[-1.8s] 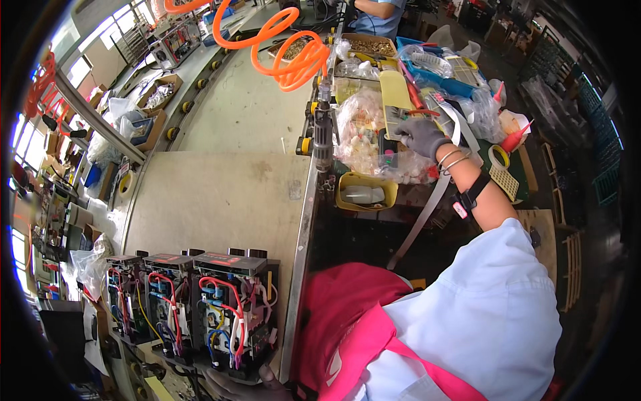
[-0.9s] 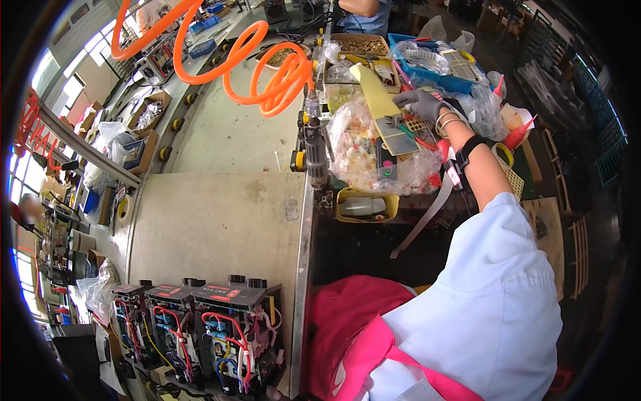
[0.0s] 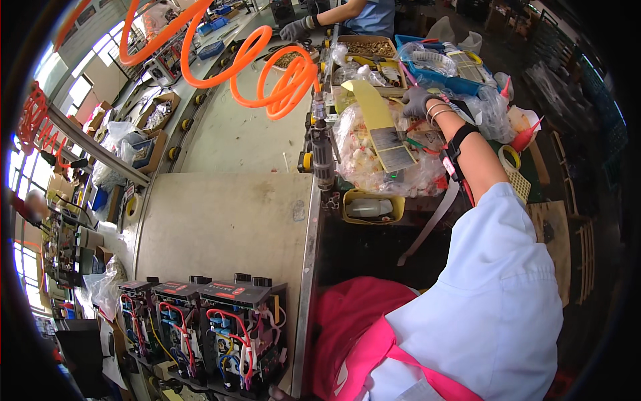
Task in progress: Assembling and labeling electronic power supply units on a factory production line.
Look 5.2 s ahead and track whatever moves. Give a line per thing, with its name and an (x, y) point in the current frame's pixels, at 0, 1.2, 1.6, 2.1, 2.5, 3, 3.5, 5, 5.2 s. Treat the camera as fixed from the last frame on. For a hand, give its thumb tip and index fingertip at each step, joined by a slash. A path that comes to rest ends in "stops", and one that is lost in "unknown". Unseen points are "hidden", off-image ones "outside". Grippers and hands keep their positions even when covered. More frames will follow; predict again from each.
yellow sheet of round stickers: hidden (354, 280) (346, 285) (346, 288) (342, 289) (278, 344) (181, 381) outside outside
purple-handled knife: (409, 76) (409, 76) (409, 76) (409, 76) (409, 76) (435, 79) (512, 96) outside outside
left hand: (278, 381)/(224, 385) (354, 305)/(332, 280) (358, 313)/(340, 286) (357, 316)/(341, 290) (358, 317)/(341, 295) (316, 380)/(283, 362) (228, 397)/(200, 397) outside outside
right hand: (406, 116)/(405, 106) (459, 161)/(457, 152) (440, 179)/(438, 171) (400, 178)/(396, 164) (412, 92)/(415, 90) (410, 92)/(407, 87) (402, 63)/(388, 49) outside outside

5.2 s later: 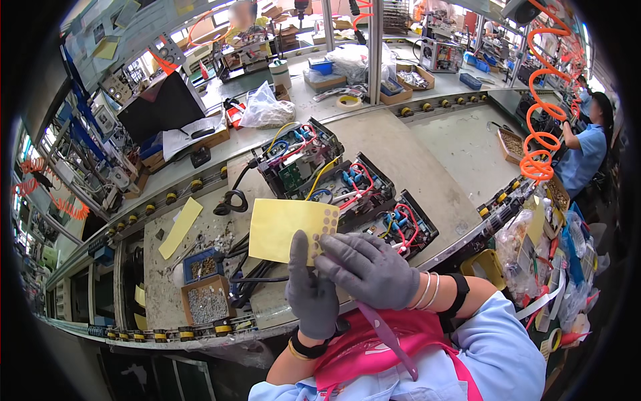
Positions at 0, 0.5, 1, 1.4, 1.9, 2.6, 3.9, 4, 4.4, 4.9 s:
yellow sheet of round stickers: (292, 232) (297, 237) (249, 264) (256, 262) (264, 244) (261, 236) (261, 249) (261, 251) (254, 247) (204, 189)
purple-handled knife: (384, 332) (385, 327) (373, 180) (361, 182) (374, 241) (375, 315) (301, 144) (300, 147) (301, 130) (379, 226)
left hand: (323, 262)/(295, 235) (325, 269)/(299, 241) (269, 289)/(244, 268) (274, 288)/(250, 266) (292, 275)/(258, 247) (292, 269)/(256, 243) (278, 276)/(249, 251) (277, 278)/(248, 252) (272, 275)/(243, 248) (241, 233)/(211, 203)
right hand: (342, 278)/(321, 259) (343, 270)/(325, 252) (336, 229)/(327, 229) (329, 237)/(321, 238) (317, 237)/(294, 232) (306, 277)/(284, 268) (290, 192)/(288, 196) (287, 196)/(285, 198) (282, 178)/(284, 195) (233, 225)/(199, 229)

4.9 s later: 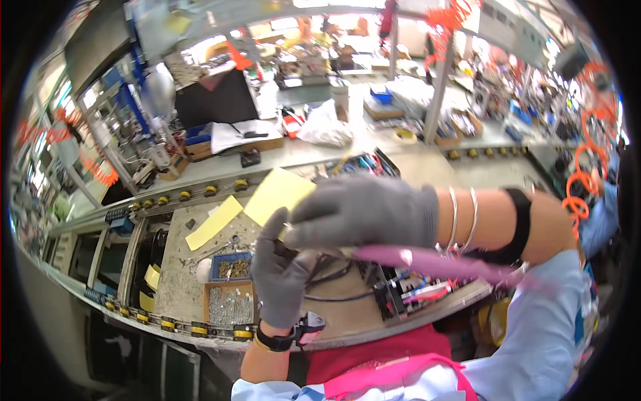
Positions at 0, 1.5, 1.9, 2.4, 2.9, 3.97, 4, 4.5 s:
yellow sheet of round stickers: (280, 199) (290, 263) (290, 264) (369, 233) (393, 254) (483, 301) (495, 298) (506, 310)
purple-handled knife: (436, 264) (343, 128) (332, 132) (358, 99) (362, 123) (478, 254) (485, 258) (489, 309)
left hand: (313, 251)/(283, 215) (290, 288)/(273, 268) (291, 288)/(273, 268) (379, 279)/(364, 262) (405, 279)/(397, 271) (435, 333)/(443, 289) (438, 334)/(444, 290) (434, 337)/(433, 305)
right hand: (324, 245)/(289, 243) (317, 163)/(313, 163) (308, 165)/(309, 170) (310, 133)/(302, 152) (323, 155)/(332, 171) (468, 308)/(471, 281) (484, 304)/(488, 282) (504, 324)/(505, 319)

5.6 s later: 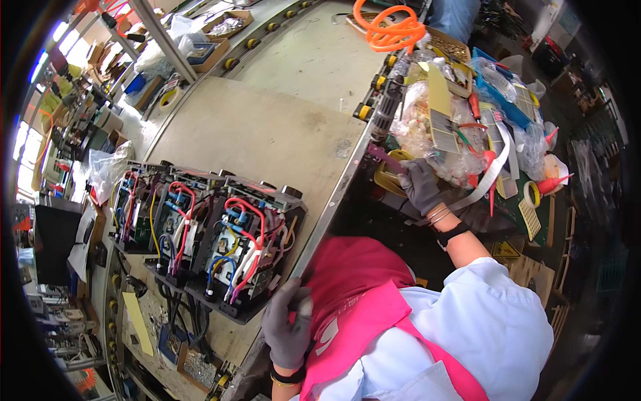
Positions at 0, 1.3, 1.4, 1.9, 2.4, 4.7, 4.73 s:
yellow sheet of round stickers: (395, 168) (403, 179) stops
black power supply unit: (248, 247) (248, 247) (229, 264) (278, 269) (270, 280) (253, 284) (253, 284)
black power supply unit: (182, 223) (182, 223) (182, 223) (182, 223) (182, 223) (197, 229) (197, 228)
left hand: (309, 300)/(295, 282) (219, 301)/(189, 294) (223, 288)/(196, 281) (296, 325)/(237, 314) (310, 344)/(261, 329) (168, 273)/(158, 263) (171, 271)/(161, 264)
right hand: (397, 180)/(401, 162) (340, 172)/(331, 160) (299, 166)/(286, 156) (337, 247)/(303, 209) (340, 277)/(286, 226) (183, 171)/(190, 162) (186, 177)/(193, 163)

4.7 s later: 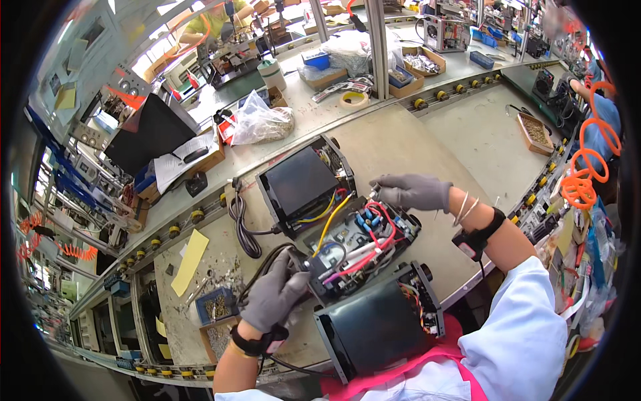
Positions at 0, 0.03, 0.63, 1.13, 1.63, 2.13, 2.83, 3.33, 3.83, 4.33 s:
black power supply unit: (356, 246) (356, 246) (356, 234) (337, 229) (358, 233) (346, 237) stops
red squeeze bottle with long nozzle: (568, 315) (568, 315) (568, 315) (568, 315) (568, 315) (568, 315) (568, 315) (578, 308) hidden (589, 294)
left hand: (301, 267)/(285, 247) (305, 268)/(288, 249) (312, 251)/(300, 227) (316, 287)/(313, 270) (365, 255)/(374, 229) (368, 243)/(367, 227) (363, 244)/(370, 202) (379, 316)/(395, 281) (407, 332)/(421, 302) (409, 356)/(413, 326)
right hand: (378, 189)/(374, 179) (379, 197)/(377, 182) (396, 222)/(386, 190) (385, 252)/(383, 197) (474, 277)/(466, 253) (582, 277)/(585, 268) (564, 298)/(573, 286) (581, 297)/(584, 291) unknown

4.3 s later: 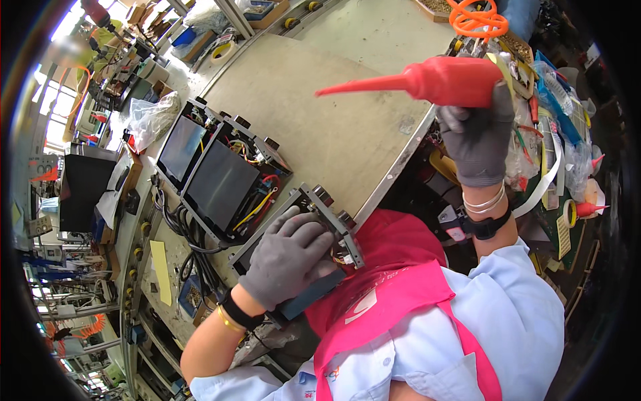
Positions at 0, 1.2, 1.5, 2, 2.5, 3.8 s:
red squeeze bottle with long nozzle: (446, 81) (343, 28) (245, 1) (187, 89) (187, 98) (210, 88)
left hand: (338, 273)/(329, 239) (327, 279)/(320, 237) (210, 202)/(189, 177) (217, 166)/(205, 144) (216, 162)/(202, 152) (212, 163)/(198, 156)
right hand: (502, 82)/(472, 66) (386, 6)/outside outside (180, 96)/(177, 76) (179, 106)/(171, 86) (200, 89)/(196, 67)

